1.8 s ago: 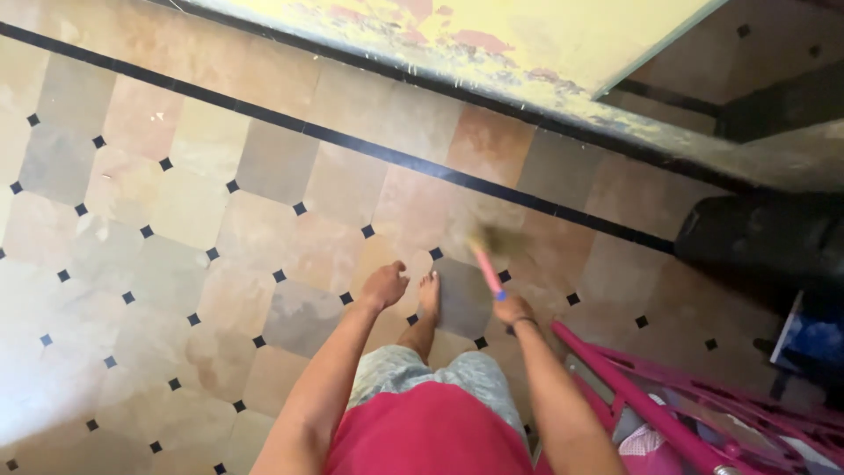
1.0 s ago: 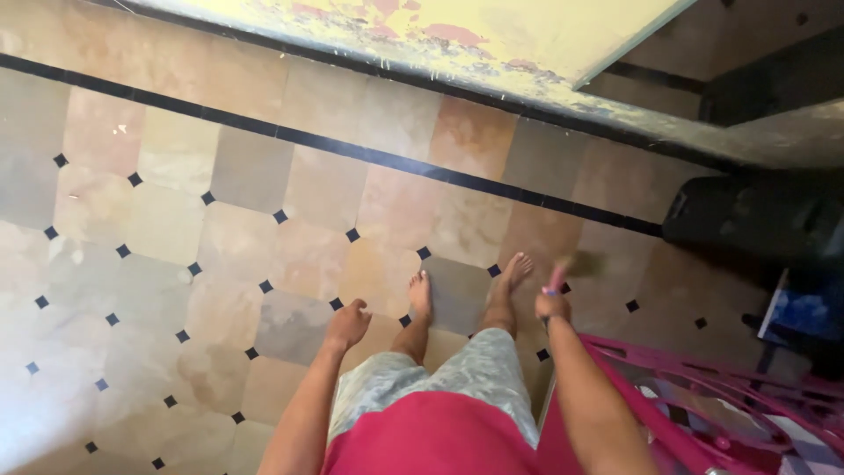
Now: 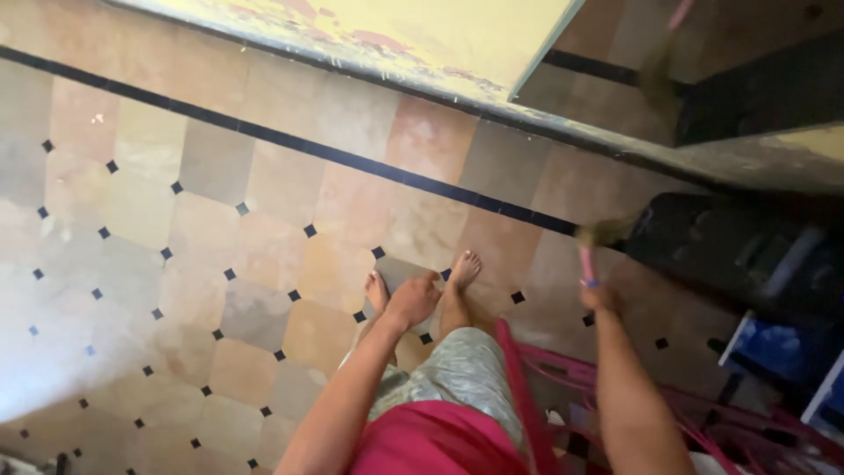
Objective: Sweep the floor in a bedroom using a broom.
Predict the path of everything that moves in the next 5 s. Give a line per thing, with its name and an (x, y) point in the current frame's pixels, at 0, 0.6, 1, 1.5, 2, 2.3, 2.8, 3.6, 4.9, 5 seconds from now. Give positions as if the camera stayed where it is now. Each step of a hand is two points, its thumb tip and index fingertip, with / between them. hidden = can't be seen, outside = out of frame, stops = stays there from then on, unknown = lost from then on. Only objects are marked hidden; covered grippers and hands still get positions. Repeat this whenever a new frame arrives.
grass broom with red-striped handle: (587, 251) (438, 190) (477, 228) (418, 159) (236, 117) (241, 106) (196, 82) (137, 94) (206, 208) (169, 208)
left hand: (437, 285)/(436, 273) (401, 284)/(397, 277) (384, 294)/(380, 294) (315, 208)/(311, 202) (245, 240)/(247, 237) (262, 269)/(263, 266) (205, 205)/(201, 203) (254, 249)/(250, 255) (341, 265)/(346, 276) (342, 273)/(350, 282)
right hand: (575, 275)/(584, 283) (508, 272)/(512, 257) (479, 255)/(487, 273) (453, 223)/(467, 225) (312, 145)/(319, 141) (309, 174)/(320, 177) (260, 107)/(276, 106) (223, 112)/(239, 122) (265, 195)/(272, 191) (257, 189)/(264, 183)

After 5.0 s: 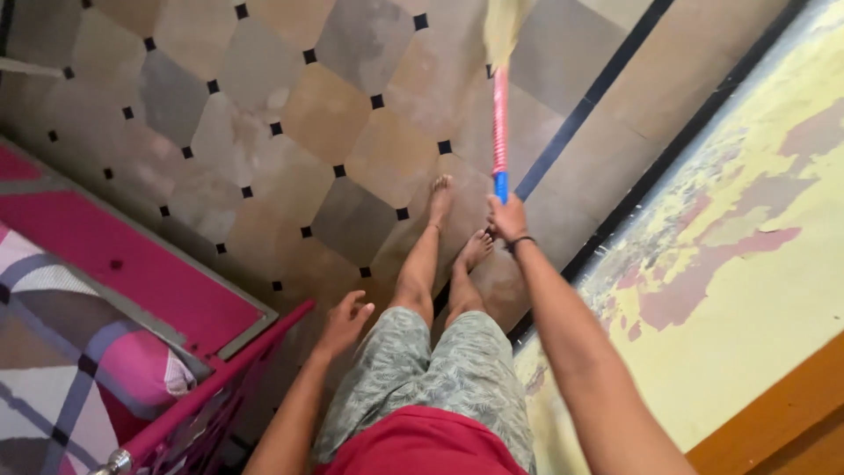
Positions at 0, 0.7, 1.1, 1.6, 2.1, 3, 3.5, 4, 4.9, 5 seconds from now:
grass broom with red-striped handle: (501, 82) (425, 263) (419, 136) (319, 307) (227, 280) (187, 204) (248, 175) (149, 253) (94, 234) (96, 222)
left hand: (372, 308)/(363, 294) (378, 318)/(371, 303) (359, 362)/(353, 349) (303, 412)/(298, 401) (248, 385)/(252, 371) (166, 364)/(179, 354) (153, 350)/(170, 345) (135, 297)/(139, 295) (98, 277)/(106, 274) (82, 262)/(91, 260)
right hand: (488, 200)/(492, 209) (454, 295)/(459, 303) (435, 271)/(440, 283) (360, 331)/(362, 340) (300, 331)/(306, 334) (251, 274)/(267, 265) (286, 213)/(290, 215) (195, 259)/(191, 234) (127, 216)/(140, 211) (122, 208)/(138, 202)

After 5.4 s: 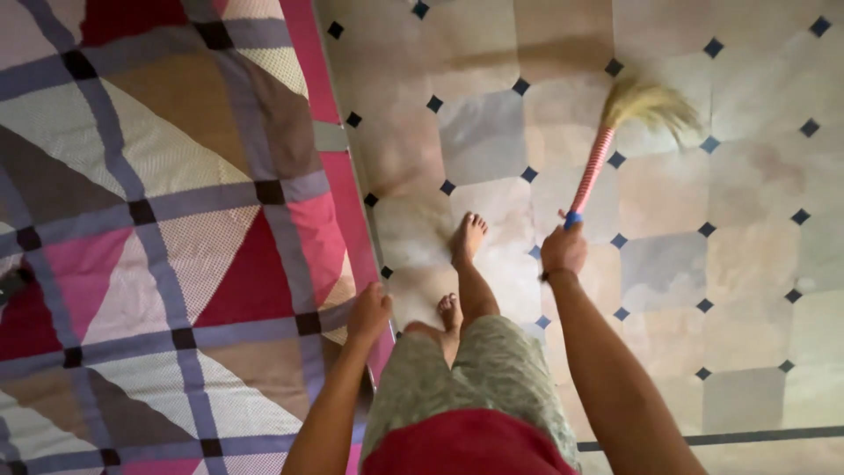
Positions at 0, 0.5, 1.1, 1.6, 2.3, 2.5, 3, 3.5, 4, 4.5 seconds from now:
grass broom with red-striped handle: (605, 136) (422, 163) (375, 77) (412, 9) (520, 14) outside (674, 167) (719, 45) outside outside
cream plastic armchair: hidden outside outside outside outside outside (608, 12) (759, 89) (719, 85) (719, 85)
left hand: (389, 294)/(382, 285) (390, 233)/(382, 224) (349, 103)/(341, 91) outside outside (444, 12)/outside (514, 129)/(482, 98) (566, 204)/(559, 172) (359, 143)/(351, 133) (342, 51)/(342, 53)
right hand: (551, 233)/(564, 229) (478, 214)/(484, 210) (444, 109)/(447, 104) (461, 88)/(471, 95) (532, 214)/(550, 202) (556, 143)/(567, 149) (591, 312)/(595, 317) (567, 374)/(552, 352) (412, 104)/(400, 111) (373, 49)/(386, 61)

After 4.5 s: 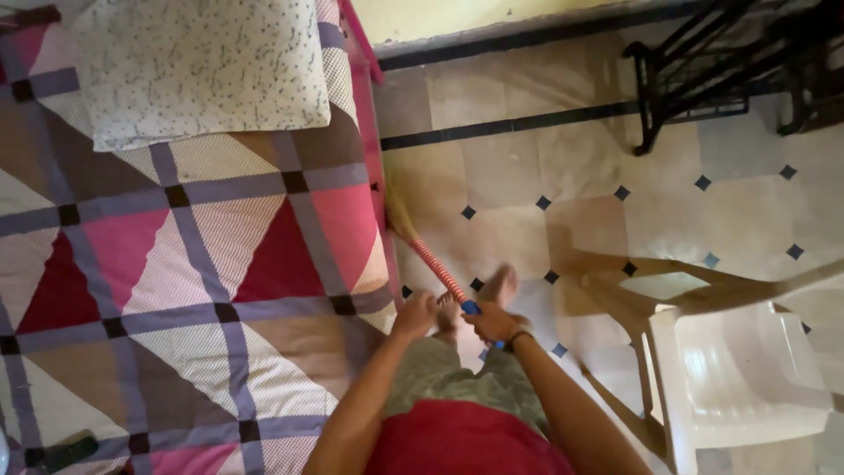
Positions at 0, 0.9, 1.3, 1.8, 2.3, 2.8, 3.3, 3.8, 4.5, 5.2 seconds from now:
grass broom with red-striped handle: (421, 248) (491, 148) (450, 159) (550, 86) (635, 107) (652, 200) (535, 256) (571, 289) (598, 368) (567, 417)
cream plastic armchair: (745, 356) (745, 356) (745, 356) (745, 356) (745, 356) (745, 356) (745, 356) (745, 356) (745, 356) (681, 249)
left hand: (435, 304)/(431, 299) (502, 229)/(493, 224) (439, 223)/(433, 221) (428, 183)/(425, 182) (410, 176)/(405, 173) (428, 166)/(424, 162) (456, 179)/(456, 172) (447, 241)/(448, 235) (749, 329)/(742, 279) (644, 162)/(624, 156)
right hand: (464, 315)/(471, 319) (518, 230)/(522, 223) (481, 187)/(490, 194) (523, 164)/(520, 167) (555, 168)/(555, 175) (591, 231)/(582, 234) (530, 305)/(526, 308) (540, 354)/(527, 359) (519, 388)/(515, 393) (521, 403)/(510, 408)

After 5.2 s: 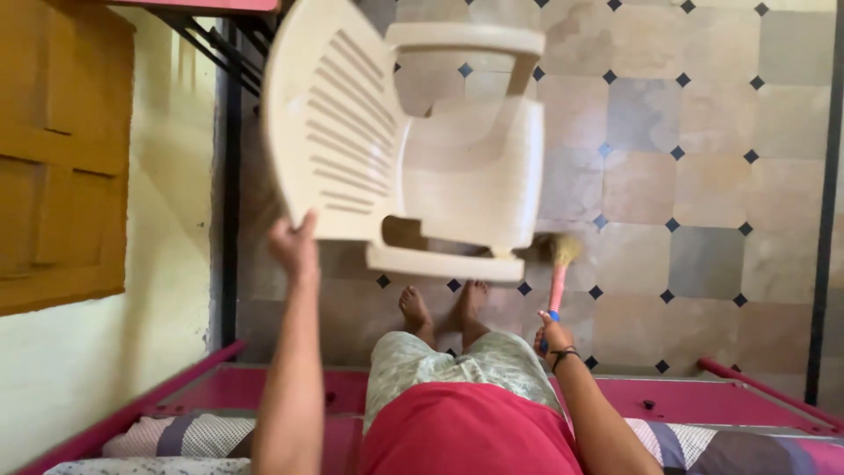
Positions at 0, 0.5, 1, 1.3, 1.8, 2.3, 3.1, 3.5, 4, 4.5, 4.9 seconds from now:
grass broom with red-striped handle: (559, 270) (470, 197) (414, 200) (391, 203) (332, 189) (334, 97) (296, 128) (327, 123) (388, 33) (400, 38) outside
cream plastic armchair: (415, 152) (289, 239) (234, 259) (225, 287) (229, 330) stops
left hand: (312, 211)/(306, 222) (144, 339)/(139, 348) (61, 375)/(49, 378) (28, 417)/(15, 420) (286, 285)/(243, 280) (327, 167)/(300, 151) (307, 147)/(296, 136) (344, 44)/(335, 29) outside (331, 2)/outside outside
right hand: (539, 310)/(542, 323) (484, 270)/(487, 289) (448, 274)/(453, 290) (445, 280)/(458, 293) (403, 231)/(416, 231) (383, 149)/(392, 149) (363, 146)/(366, 145) (399, 132)/(404, 136) (445, 89)/(450, 91) (435, 61)/(444, 66) (422, 14)/(424, 21)

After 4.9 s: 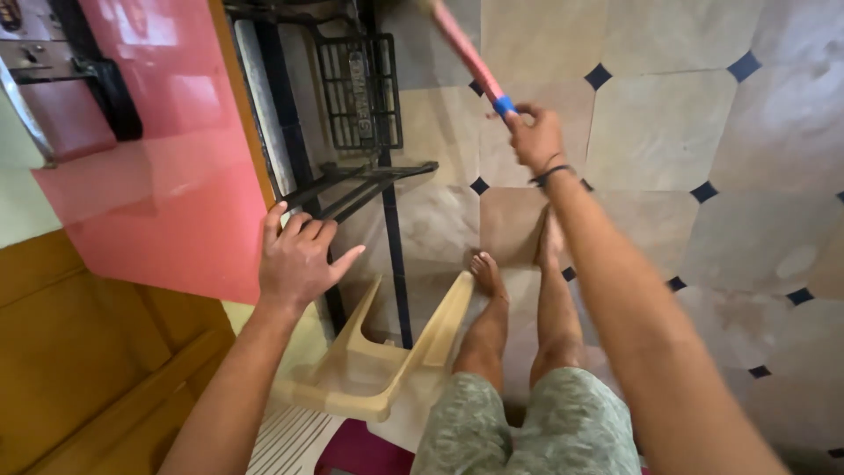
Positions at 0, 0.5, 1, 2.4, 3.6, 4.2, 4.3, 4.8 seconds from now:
grass broom with red-striped handle: (444, 18) (341, 177) (375, 150) (527, 109) (580, 323) (810, 233) (747, 351) (774, 303)
left hand: (359, 247)/(328, 227) (359, 244)/(326, 229) (358, 246)/(323, 239) (359, 239)/(323, 235) (347, 234)/(318, 231) (475, 206)/(469, 182) (533, 252)/(533, 221) outside
right hand: (508, 117)/(513, 114) (420, 239)/(414, 248) (445, 258)/(454, 264) (543, 298)/(547, 302) (567, 269)/(557, 271) (608, 320)/(606, 320) (595, 353)/(585, 356) (677, 342)/(662, 341)

